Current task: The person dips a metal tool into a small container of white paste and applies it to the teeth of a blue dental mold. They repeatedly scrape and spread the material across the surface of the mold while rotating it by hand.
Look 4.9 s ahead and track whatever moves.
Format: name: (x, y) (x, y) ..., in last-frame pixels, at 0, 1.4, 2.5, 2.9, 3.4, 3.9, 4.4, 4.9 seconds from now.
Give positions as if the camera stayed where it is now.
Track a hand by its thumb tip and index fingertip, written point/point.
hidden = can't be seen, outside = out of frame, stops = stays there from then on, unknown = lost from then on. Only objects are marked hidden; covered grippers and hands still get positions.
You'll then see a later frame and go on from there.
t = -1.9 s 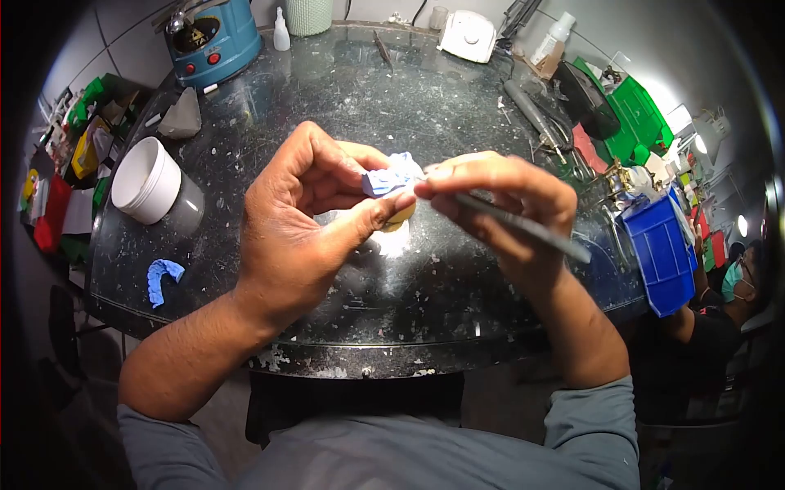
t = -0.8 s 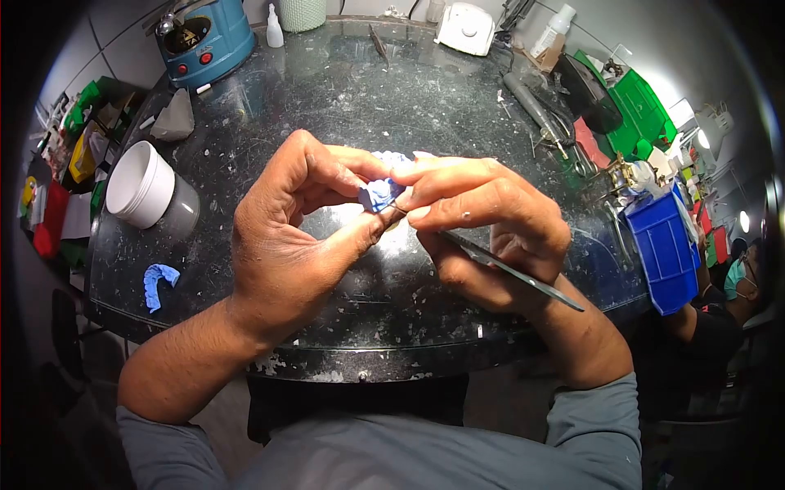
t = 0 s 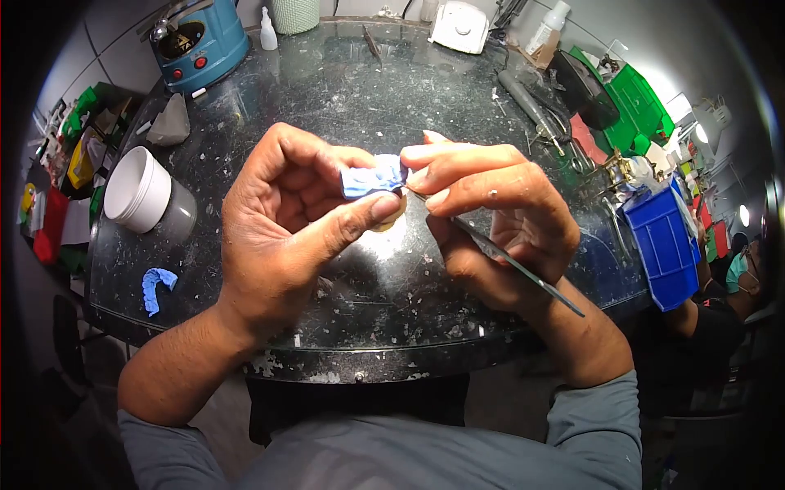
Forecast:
blue dental mold: (372, 178) (386, 187) (386, 180) stops
left hand: (380, 207)/(335, 164) (353, 192)/(390, 151) (367, 190)/(393, 145) (363, 189)/(396, 150) (360, 191)/(393, 152) (358, 188)/(388, 148) (361, 184)/(390, 147) (365, 179)/(387, 146)
right hand: (430, 221)/(436, 199) (444, 218)/(437, 208) (449, 220)/(442, 206) (440, 218)/(440, 201) (445, 223)/(435, 208) (444, 232)/(435, 215) (452, 230)/(438, 214) (457, 234)/(434, 221)

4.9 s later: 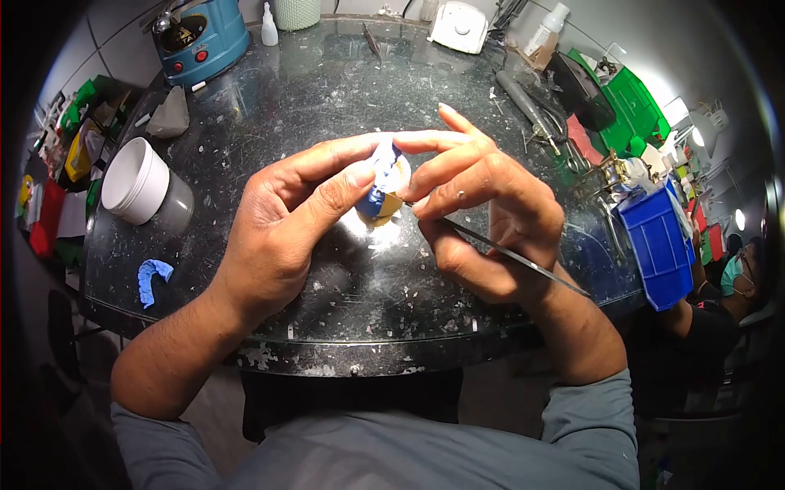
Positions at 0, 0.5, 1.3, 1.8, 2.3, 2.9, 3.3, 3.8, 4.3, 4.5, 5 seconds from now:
blue dental mold: (381, 173) (380, 173) (336, 188) (338, 195) (328, 181) (347, 171) (344, 160) (348, 170) stops
metal scalpel-like tool: (492, 245) (491, 240) (541, 173) (531, 116) (551, 122) (540, 148) (493, 175) (467, 236) (461, 245) (466, 242) (469, 247)
left hand: (364, 169)/(386, 139) (364, 168)/(381, 137) (322, 134)/(373, 162) (328, 148)/(359, 185) (295, 155)/(372, 150) (357, 200)/(385, 136) (364, 180)/(373, 109) (368, 186)/(361, 140) (348, 196)/(346, 151) (351, 197)/(349, 146) (359, 193)/(363, 138)
right hand: (454, 226)/(432, 212) (447, 224)/(431, 212) (515, 162)/(458, 91) (516, 116)/(469, 88) (560, 100)/(473, 95) (553, 129)/(475, 107) (456, 175)/(458, 129) (416, 205)/(422, 193) (406, 214)/(427, 202) (408, 209)/(429, 198) (415, 213)/(435, 201)

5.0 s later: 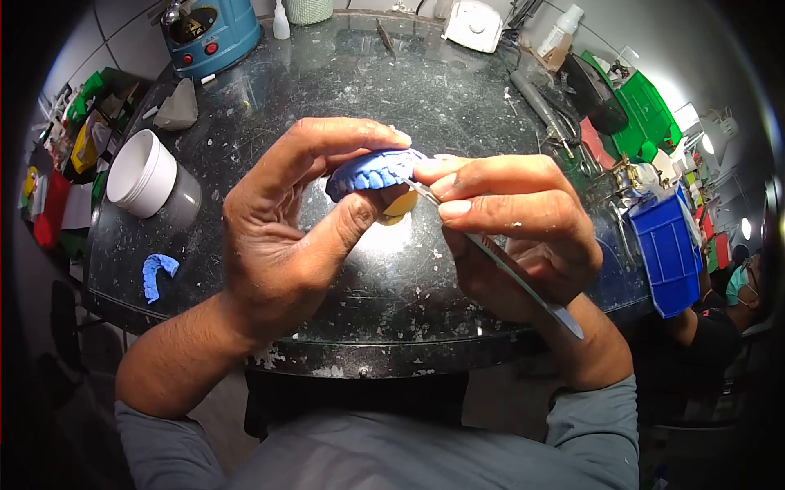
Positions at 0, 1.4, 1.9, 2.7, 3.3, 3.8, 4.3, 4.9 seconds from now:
blue dental mold: (372, 171) (352, 185) (369, 197) (371, 196) (368, 195) (368, 196) (365, 191) (362, 204)
metal scalpel-like tool: (492, 252) (476, 260) (482, 261) (482, 263) (479, 259) (478, 261) (518, 221) (521, 256)
left hand: (378, 193)/(383, 135) (382, 202)/(388, 153) (385, 203)/(400, 150) (383, 202)/(396, 149) (387, 205)/(397, 154) (383, 204)/(398, 153) (369, 233)/(404, 162) (395, 208)/(366, 185)
right hand: (437, 216)/(460, 204) (433, 230)/(454, 220) (440, 220)/(444, 219) (427, 228)/(436, 215) (422, 224)/(423, 215) (424, 223)/(422, 217) (471, 188)/(480, 163) (463, 202)/(480, 191)

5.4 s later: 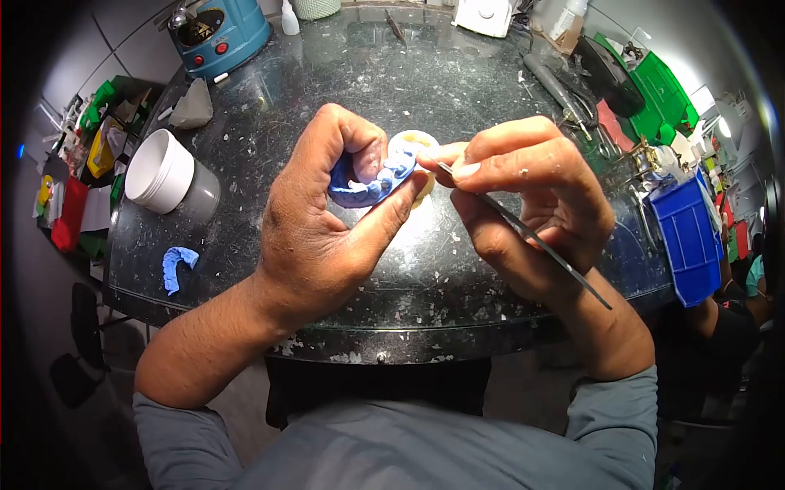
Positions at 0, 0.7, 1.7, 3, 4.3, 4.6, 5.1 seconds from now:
blue dental mold: (374, 186) (379, 183) (401, 143) (378, 123) (398, 130) (403, 133) (405, 133)
metal scalpel-like tool: (525, 230) (520, 228) (526, 226) (515, 124) (504, 171) (508, 189) (508, 191)
left hand: (418, 179)/(377, 166) (410, 188)/(417, 150) (411, 183)/(398, 99) (381, 152)/(376, 92) (408, 167)/(392, 98) (411, 172)/(393, 100) (415, 179)/(396, 103)
right hand: (463, 186)/(469, 172) (464, 191)/(464, 173) (470, 180)/(480, 167) (468, 122)/(456, 125) (463, 173)/(479, 135) (454, 188)/(477, 149) (458, 182)/(473, 148)

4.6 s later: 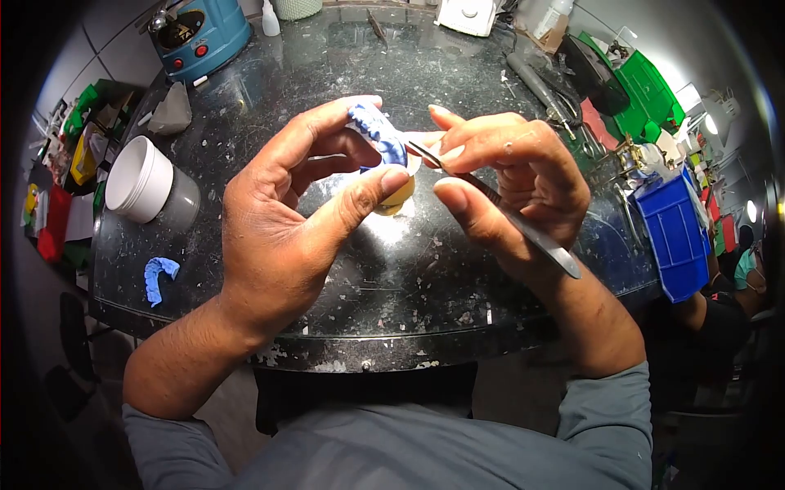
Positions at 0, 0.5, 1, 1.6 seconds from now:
right hand: (435, 195)/(458, 155) (439, 189)/(455, 154) (446, 183)/(462, 159) (453, 185)/(465, 161)

